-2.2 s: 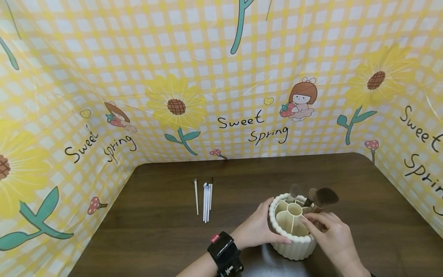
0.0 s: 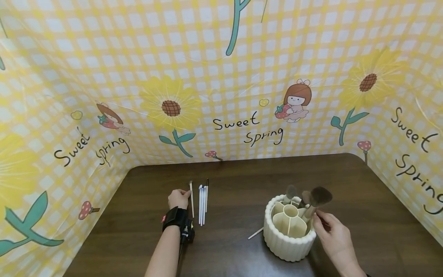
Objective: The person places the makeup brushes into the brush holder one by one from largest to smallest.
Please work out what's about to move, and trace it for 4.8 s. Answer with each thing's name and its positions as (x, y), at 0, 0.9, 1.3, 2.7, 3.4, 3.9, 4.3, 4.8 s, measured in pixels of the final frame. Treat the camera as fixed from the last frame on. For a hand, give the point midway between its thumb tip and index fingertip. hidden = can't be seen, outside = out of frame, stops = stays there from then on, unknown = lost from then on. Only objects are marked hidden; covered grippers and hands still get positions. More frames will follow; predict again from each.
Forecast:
slim cream brush with gray bristles: (192, 199) (192, 200) (190, 198) (263, 181) (279, 198) (283, 204) stops
left hand: (183, 192) (185, 196) (184, 195) (255, 178) (271, 203) (274, 209) stops

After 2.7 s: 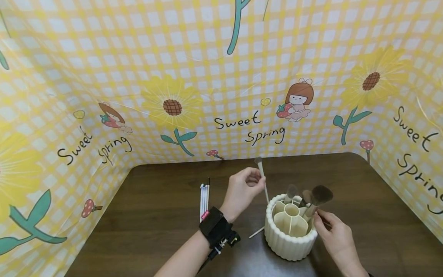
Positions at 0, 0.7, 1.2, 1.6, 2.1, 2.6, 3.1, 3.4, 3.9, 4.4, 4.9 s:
slim cream brush with gray bristles: (264, 181) (280, 197) (284, 204) (284, 204) (286, 203) (286, 203) (285, 204) (282, 204) (274, 210) stops
left hand: (256, 177) (272, 203) (275, 208) (275, 209) (275, 212) (277, 210) (276, 209) (273, 204) (231, 170) (196, 177) (193, 186)

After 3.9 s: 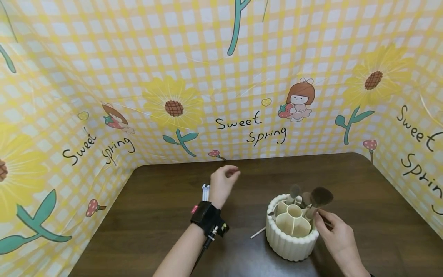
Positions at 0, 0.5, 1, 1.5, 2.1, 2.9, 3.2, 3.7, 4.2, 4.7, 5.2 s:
small white brush with blue ferrule: (204, 195) (204, 195) (204, 195) (204, 201) (201, 203) (212, 178) (225, 173) (243, 172) (252, 175) (265, 181) (276, 189)
left hand: (232, 170) (197, 177) (195, 186) (197, 190) (195, 192) (208, 163) (222, 158) (241, 159) (250, 163) (263, 172) (273, 183)

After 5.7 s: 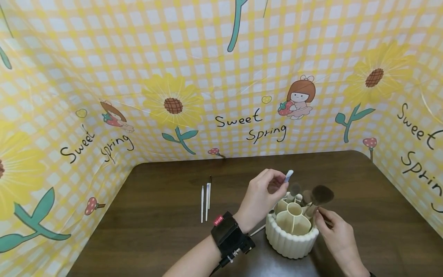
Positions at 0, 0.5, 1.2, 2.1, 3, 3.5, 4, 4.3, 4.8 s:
small white brush with blue ferrule: (283, 187) (285, 189) (285, 193) (285, 195) stops
left hand: (279, 182) (280, 185) (277, 192) (276, 199) (268, 189) (266, 207) (272, 210) stops
right hand: (308, 209) (308, 209) (308, 209) (308, 208) (307, 209) (310, 212) (295, 214) stops

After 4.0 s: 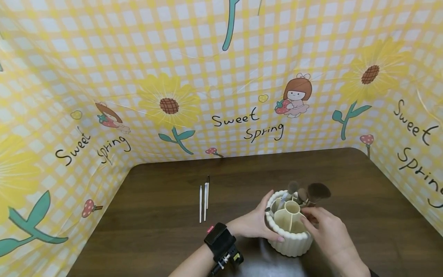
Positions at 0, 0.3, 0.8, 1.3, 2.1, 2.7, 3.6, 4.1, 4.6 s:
large fluffy powder brush: (309, 201) (312, 200) (311, 200) (311, 201) (312, 200) (312, 202) (315, 211) (314, 212) (307, 211)
right hand: (292, 213) (290, 214) (290, 216) (290, 216) (291, 215) (291, 217) (299, 219) (305, 223) (303, 213)

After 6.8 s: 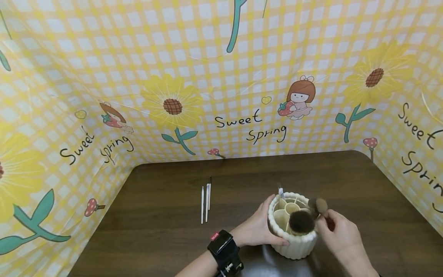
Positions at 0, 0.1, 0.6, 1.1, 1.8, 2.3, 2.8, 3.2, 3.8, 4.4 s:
small white brush with lavender ferrule: (208, 202) (208, 202) (208, 202) (208, 202) (208, 202) (209, 202) (210, 201) (211, 198) (252, 179) (278, 196)
left hand: (274, 215) (274, 215) (269, 205) (225, 180) (200, 189) (202, 191) (203, 194) (204, 187) (235, 166) (267, 190)
right hand: (314, 220) (315, 219) (307, 210) stops

